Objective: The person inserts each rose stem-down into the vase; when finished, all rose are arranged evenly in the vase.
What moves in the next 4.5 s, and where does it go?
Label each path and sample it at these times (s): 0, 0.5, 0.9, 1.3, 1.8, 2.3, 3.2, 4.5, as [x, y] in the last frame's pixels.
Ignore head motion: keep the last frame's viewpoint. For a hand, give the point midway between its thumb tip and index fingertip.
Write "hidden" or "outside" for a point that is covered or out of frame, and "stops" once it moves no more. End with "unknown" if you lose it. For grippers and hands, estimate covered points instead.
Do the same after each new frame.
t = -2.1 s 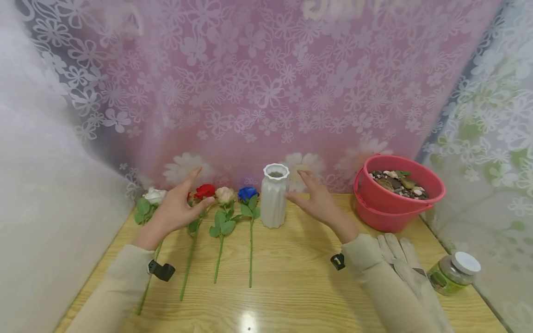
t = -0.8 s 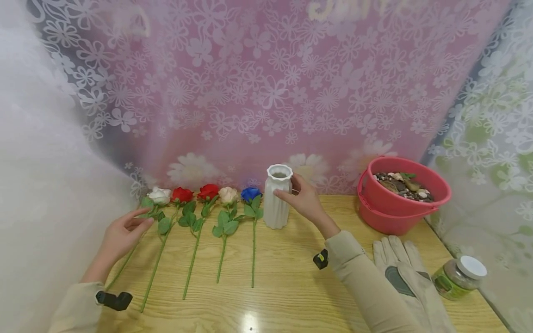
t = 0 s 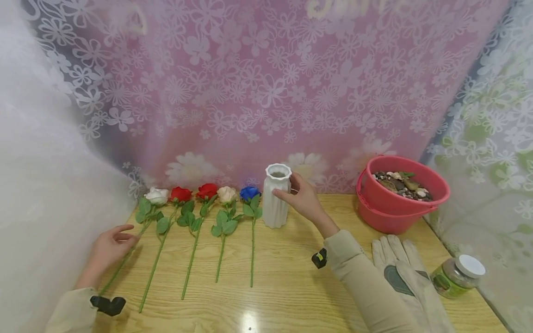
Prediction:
white rose: [147, 221] [147, 221] [146, 222] [146, 220] [145, 215] [140, 210] [141, 191] [164, 158]
left hand: [144, 230] [140, 233] [138, 237] [141, 235] [144, 228] [150, 225] [166, 205] [201, 167]

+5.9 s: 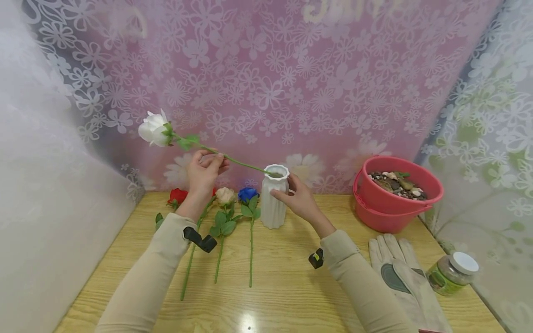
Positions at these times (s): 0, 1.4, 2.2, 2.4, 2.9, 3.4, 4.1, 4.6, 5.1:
white rose: [193, 143] [241, 138] [256, 142] [258, 145] [261, 146] [269, 152] stops
left hand: [227, 152] [265, 159] [274, 164] [276, 165] [278, 165] [278, 167] [266, 174] [228, 185] [186, 201]

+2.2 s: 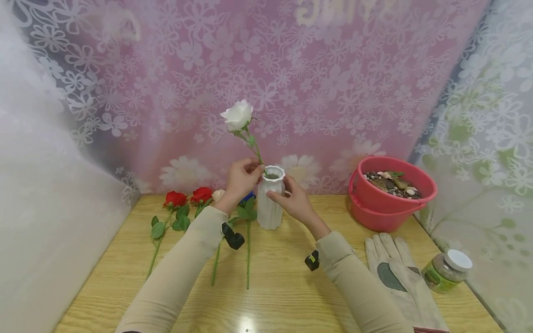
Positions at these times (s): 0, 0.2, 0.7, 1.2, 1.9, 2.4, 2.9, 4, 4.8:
white rose: [252, 143] [254, 147] [257, 147] [264, 154] stops
left hand: [270, 165] [271, 166] [273, 166] [273, 168] [262, 175] [224, 187] [182, 203] [158, 236] [162, 242]

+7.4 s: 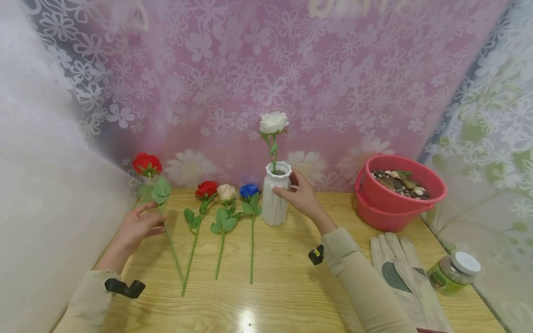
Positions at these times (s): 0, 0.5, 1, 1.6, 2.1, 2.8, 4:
red rose: [159, 203] [166, 185] [166, 170] [169, 157] [172, 153] [193, 136] [250, 137]
left hand: [169, 208] [181, 196] [190, 184] [193, 166] [200, 157] [221, 143] [270, 156]

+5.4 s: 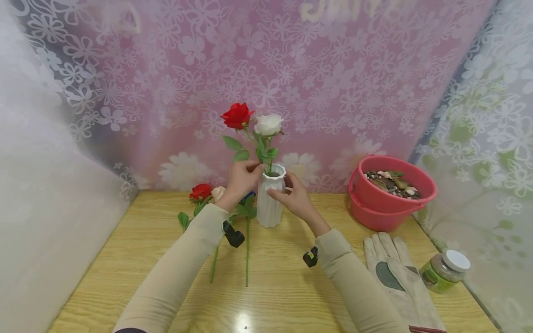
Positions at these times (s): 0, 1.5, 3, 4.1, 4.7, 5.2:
red rose: [197, 206] [197, 206] [197, 206] [176, 226] [170, 215] [167, 197]
left hand: [270, 165] [256, 187] [193, 220] [189, 233] [187, 220] [185, 205]

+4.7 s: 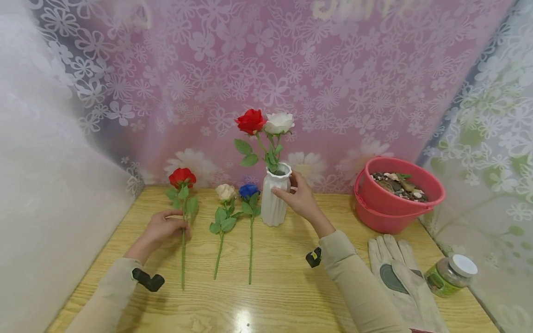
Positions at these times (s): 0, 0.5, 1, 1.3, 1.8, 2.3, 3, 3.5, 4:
red rose: [184, 213] [183, 195] [177, 178] [176, 173] [173, 158] [175, 149] [194, 136] [209, 135] [226, 138]
left hand: [192, 216] [190, 201] [193, 190] [192, 184] [194, 167] [201, 154] [219, 142] [232, 143] [248, 149]

